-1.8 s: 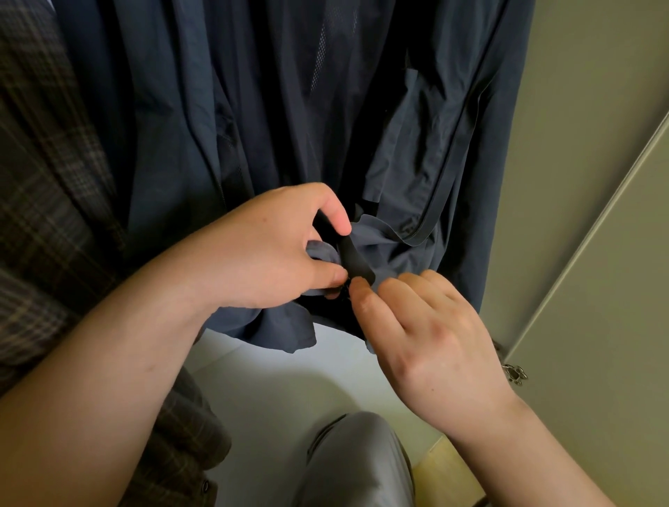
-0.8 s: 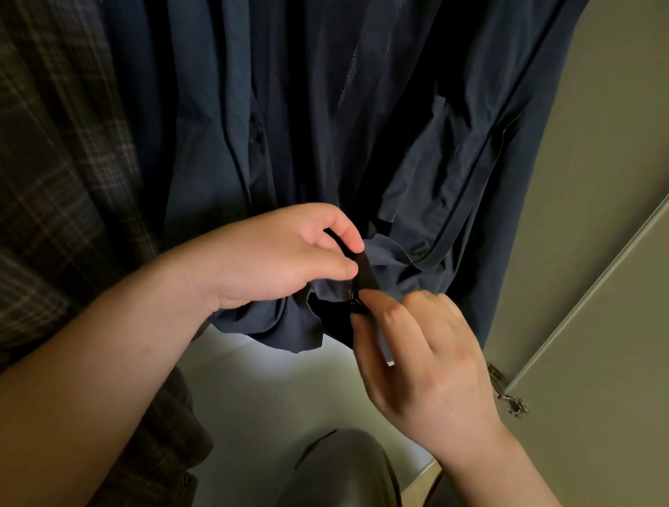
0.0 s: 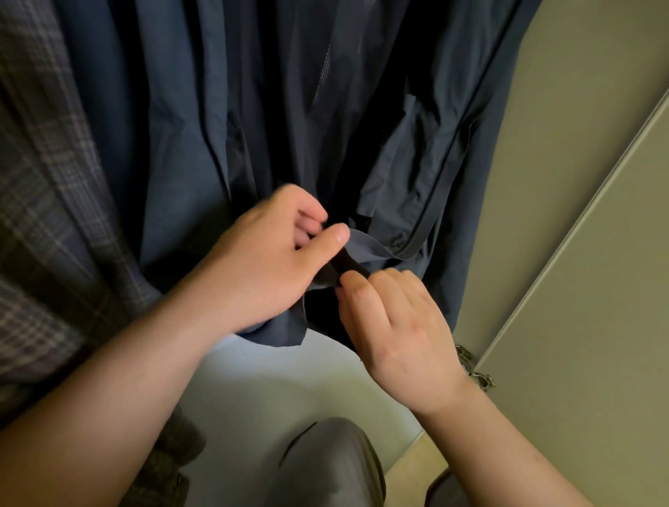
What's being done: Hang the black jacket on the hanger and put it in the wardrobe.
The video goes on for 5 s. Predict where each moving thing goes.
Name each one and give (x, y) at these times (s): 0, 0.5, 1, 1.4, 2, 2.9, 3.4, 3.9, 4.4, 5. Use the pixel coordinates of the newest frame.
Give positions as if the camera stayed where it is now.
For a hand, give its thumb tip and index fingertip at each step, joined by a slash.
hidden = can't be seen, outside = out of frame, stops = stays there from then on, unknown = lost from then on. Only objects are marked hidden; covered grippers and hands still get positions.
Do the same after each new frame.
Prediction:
black zip jacket: (314, 146) (307, 161) (297, 128) (287, 135) (301, 147) (301, 144) (298, 149) (299, 155) (300, 151) (308, 152)
left hand: (339, 227)/(323, 221) (299, 288)/(331, 302) (299, 250)/(309, 249) (286, 237)/(295, 239) (293, 246)/(300, 242) (300, 256)/(300, 248) (297, 260)/(295, 260) (297, 274)/(307, 257) (294, 253)/(292, 275) (279, 285)/(286, 287)
right hand: (357, 291)/(353, 275) (329, 294)/(325, 288) (320, 275)/(326, 268) (305, 274)/(308, 263) (326, 274)/(317, 256) (319, 283)/(329, 283) (327, 284)/(328, 287) (326, 280)/(323, 285) (324, 277)/(329, 284) (297, 286)/(299, 291)

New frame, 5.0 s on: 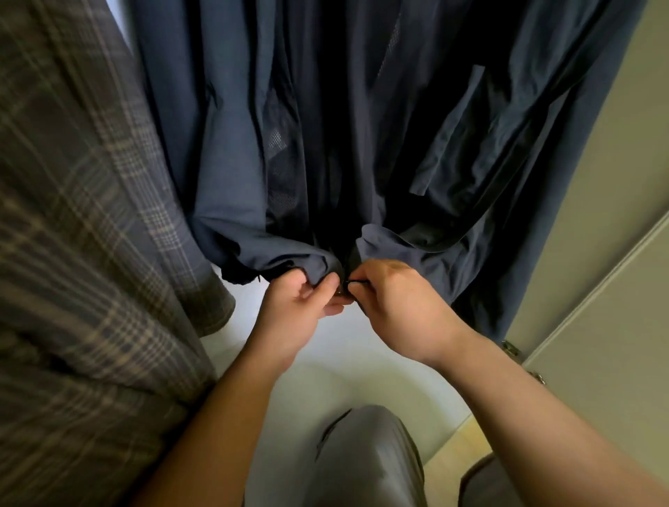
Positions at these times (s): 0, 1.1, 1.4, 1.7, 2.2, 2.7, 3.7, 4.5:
black zip jacket: (366, 136) (380, 173) (379, 170) (382, 171) (374, 178) (364, 177) (366, 179) (370, 144)
left hand: (332, 280)/(338, 281) (335, 332)/(341, 322) (337, 341)/(340, 330) (333, 342)/(341, 332) (333, 344)/(329, 330) (342, 347)/(334, 340) (336, 319)/(333, 317) (350, 299)/(340, 272)
right hand: (353, 281)/(354, 286) (348, 320)/(352, 309) (336, 327)/(336, 313) (327, 322)/(338, 326) (338, 348)/(344, 338) (358, 350)/(345, 324) (361, 317)/(363, 306) (364, 272)/(374, 274)

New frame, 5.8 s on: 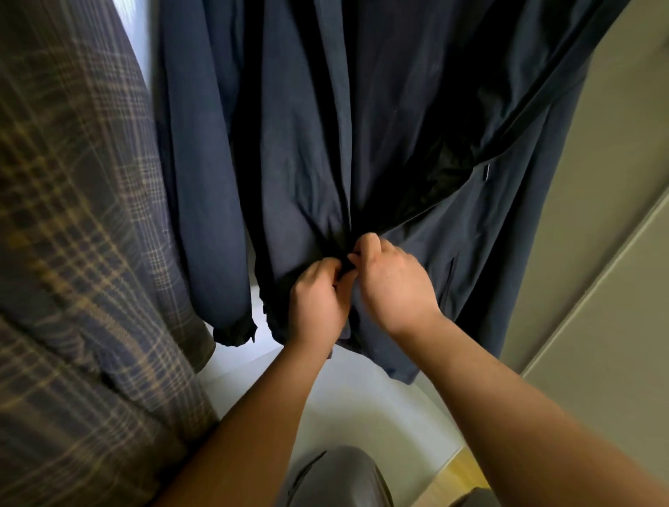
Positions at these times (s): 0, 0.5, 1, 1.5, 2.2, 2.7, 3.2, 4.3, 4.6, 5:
black zip jacket: (366, 172) (372, 141) (381, 126) (386, 141) (401, 125) (398, 95) (406, 70) (393, 26) (390, 29) (380, 57)
left hand: (351, 269)/(341, 277) (369, 208)/(353, 221) (388, 151)/(364, 166) (404, 95)/(377, 116) outside outside outside outside outside outside
right hand: (352, 252)/(362, 253) (373, 184)/(384, 187) (394, 106)/(408, 110) (435, 1)/(452, 9) outside outside outside outside outside outside

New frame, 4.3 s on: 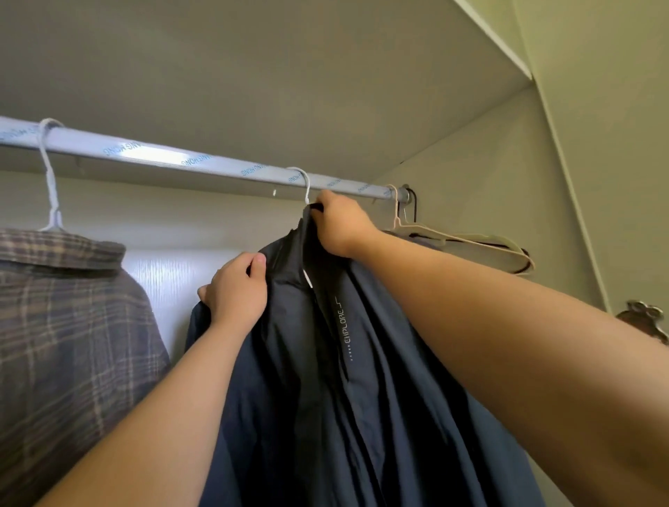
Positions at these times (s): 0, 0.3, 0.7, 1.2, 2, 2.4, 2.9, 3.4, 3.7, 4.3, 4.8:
black zip jacket: (345, 376) (343, 380) (341, 403) (330, 418) (334, 426) (328, 425) (339, 415) (341, 413) (338, 404) (346, 412) (365, 401)
white wire hanger: (307, 197) (308, 205) (308, 223) (301, 228) (306, 231) (304, 231) (305, 229) (304, 219) (302, 219) (305, 220) (305, 202)
left hand: (249, 255)/(258, 271) (244, 267)/(246, 292) (226, 285)/(217, 276) (301, 326)/(291, 314) (306, 352)/(304, 307) (296, 323)/(297, 321) (304, 318)/(299, 319) (283, 281)/(288, 278) (272, 218)/(278, 217) (243, 242)/(241, 246) (335, 226)/(314, 227)
right hand: (316, 211)/(321, 216) (309, 226)/(320, 218) (327, 236)/(348, 227) (308, 285)/(331, 311) (326, 336)/(330, 366) (302, 354)/(314, 334) (291, 356)/(320, 347) (297, 343)/(322, 373) (296, 349)/(323, 379) (414, 265)/(432, 251) (447, 287)/(444, 277)

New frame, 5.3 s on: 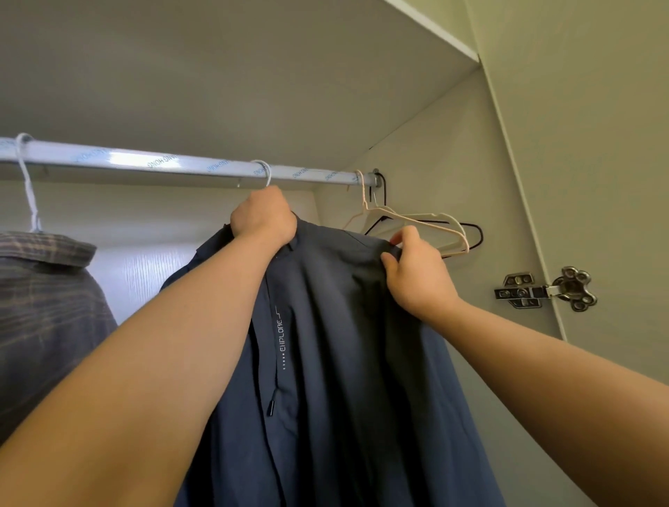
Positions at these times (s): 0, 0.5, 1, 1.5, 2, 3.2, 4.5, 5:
black zip jacket: (329, 371) (339, 377) (338, 374) (361, 372) (329, 388) (307, 354) (289, 361) (306, 360)
white wire hanger: (268, 180) (269, 179) (269, 202) (266, 200) (264, 206) (273, 214) stops
left hand: (278, 210)/(278, 212) (318, 226)/(313, 203) (301, 228)/(308, 224) (331, 219)/(300, 231) (328, 230)/(302, 230) (170, 302)/(178, 297) (184, 291)/(179, 275) (170, 292)/(179, 282)
right hand: (384, 252)/(391, 244) (399, 264)/(404, 264) (410, 251)/(407, 261) (408, 215)/(412, 219) (375, 222)/(376, 230) (195, 268)/(194, 257) (208, 257)/(199, 265) (212, 267)/(206, 266)

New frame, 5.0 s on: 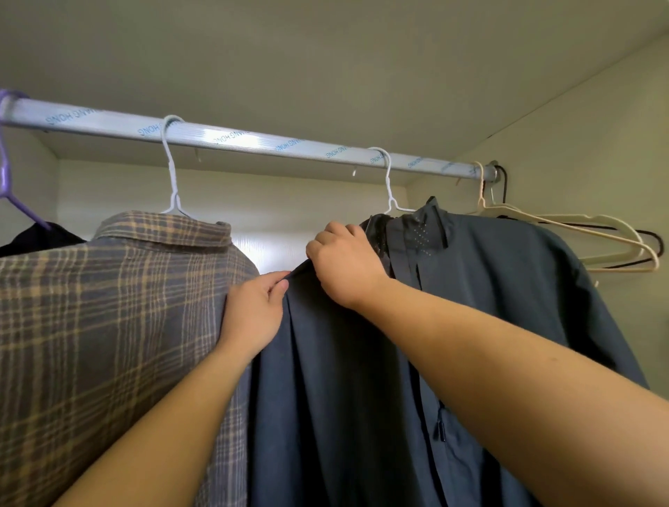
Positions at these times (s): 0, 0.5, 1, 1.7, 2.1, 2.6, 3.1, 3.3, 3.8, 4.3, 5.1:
black zip jacket: (418, 371) (417, 389) (404, 356) (391, 339) (393, 348) (400, 341) (408, 367) (411, 374) (418, 379) (427, 400) (261, 373)
white wire hanger: (392, 205) (389, 207) (385, 210) (381, 210) (381, 208) (382, 203) (386, 207) (386, 207) (387, 208) (373, 181) (255, 174)
left hand: (281, 278)/(288, 269) (323, 233)/(325, 247) (337, 237)/(353, 242) (341, 236)/(338, 241) (305, 216)/(308, 222) (304, 196)/(312, 195) (300, 239)/(299, 268) (290, 254)/(300, 271) (320, 234)/(326, 244) (377, 187)/(370, 201) (526, 177)/(510, 186)
right hand: (324, 257)/(317, 255) (468, 202)/(474, 196) (441, 211)/(424, 223) (438, 213)/(442, 225) (440, 209)/(447, 209) (459, 178)/(454, 180) (486, 208)/(488, 226) (486, 219)/(497, 235) (499, 227)/(517, 245) (476, 240)/(487, 268) (655, 233)/(659, 225)

